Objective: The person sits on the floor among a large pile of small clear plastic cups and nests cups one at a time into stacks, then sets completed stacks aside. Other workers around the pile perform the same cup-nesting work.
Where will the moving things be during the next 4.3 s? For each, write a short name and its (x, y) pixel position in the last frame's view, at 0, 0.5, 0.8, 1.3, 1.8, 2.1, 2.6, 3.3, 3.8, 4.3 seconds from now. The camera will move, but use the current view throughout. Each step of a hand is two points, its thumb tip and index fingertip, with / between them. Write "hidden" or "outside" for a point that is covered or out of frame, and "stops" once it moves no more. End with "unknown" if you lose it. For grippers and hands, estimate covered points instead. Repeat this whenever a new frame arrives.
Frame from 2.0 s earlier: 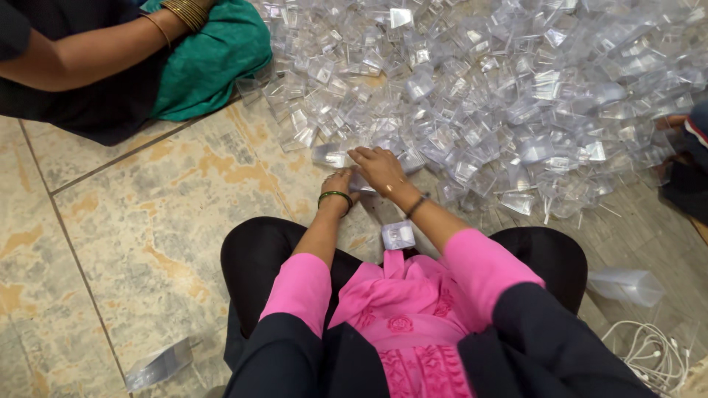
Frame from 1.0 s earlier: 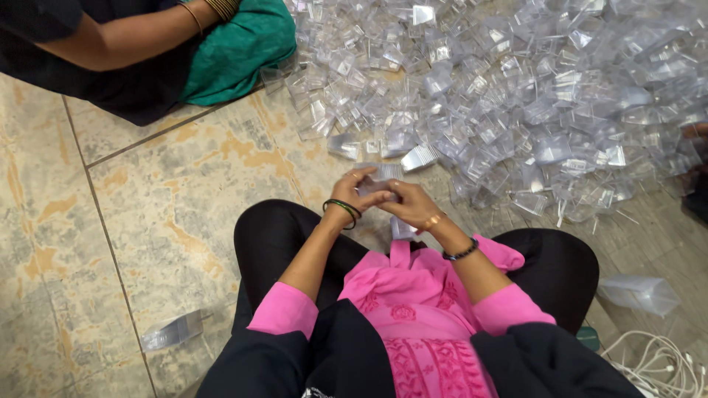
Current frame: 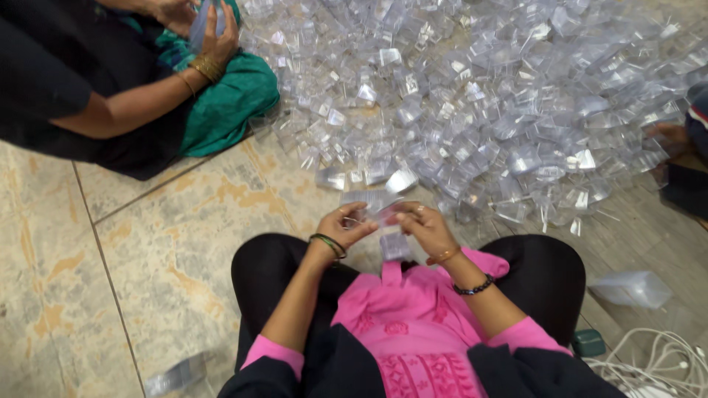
tall stack of clear plastic cups: (395, 245) hidden hidden hidden (398, 237) (407, 224) (384, 239) (389, 248) (384, 248) (376, 248)
short stack of clear plastic cups: (384, 212) (390, 228) (390, 230) (388, 230) hidden hidden hidden hidden hidden hidden
left hand: (369, 225)/(360, 205) (360, 216)/(393, 208) (378, 222)/(387, 202) (397, 254)/(379, 199) (403, 250)/(401, 217) (379, 212)/(388, 208) (366, 257)/(361, 226) (353, 245)/(378, 242) (356, 252)/(373, 243) (346, 247)/(381, 248)
right hand: (401, 216)/(395, 209) (399, 245)/(400, 235) (402, 257)/(396, 234) (406, 240)/(400, 224) (411, 234)/(402, 227) (440, 219)/(433, 216) (424, 246)/(414, 234) (415, 255)/(412, 235) (410, 262)/(409, 220) (404, 259)/(405, 222)

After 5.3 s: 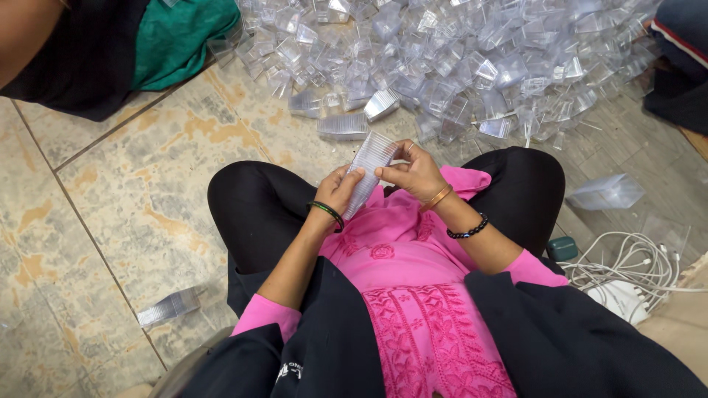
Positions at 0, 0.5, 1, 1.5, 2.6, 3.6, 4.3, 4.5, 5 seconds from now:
tall stack of clear plastic cups: (366, 172) (347, 184) (357, 190) (395, 200) (331, 187) (368, 191) (354, 179) (368, 184) (366, 186)
clear plastic cup: hidden hidden hidden (456, 184) (607, 197) hidden hidden hidden hidden
clear plastic cup: hidden hidden hidden hidden hidden hidden (383, 124) (389, 155) (392, 138)
left hand: (360, 171)/(366, 167) (341, 159)/(349, 166) (364, 181)/(356, 161) (413, 194)/(416, 164) (336, 166)/(336, 156) (376, 166)/(373, 147) (350, 153)/(353, 141) (375, 172)/(375, 149) (361, 163)/(368, 145)
right hand: (381, 170)/(388, 153) (376, 155)/(390, 139) (376, 182)/(367, 181) (471, 195)/(464, 190) (628, 198)/(627, 196) (371, 150)/(368, 134) (396, 120)/(390, 122) (405, 156)/(394, 155) (401, 146)/(399, 141)

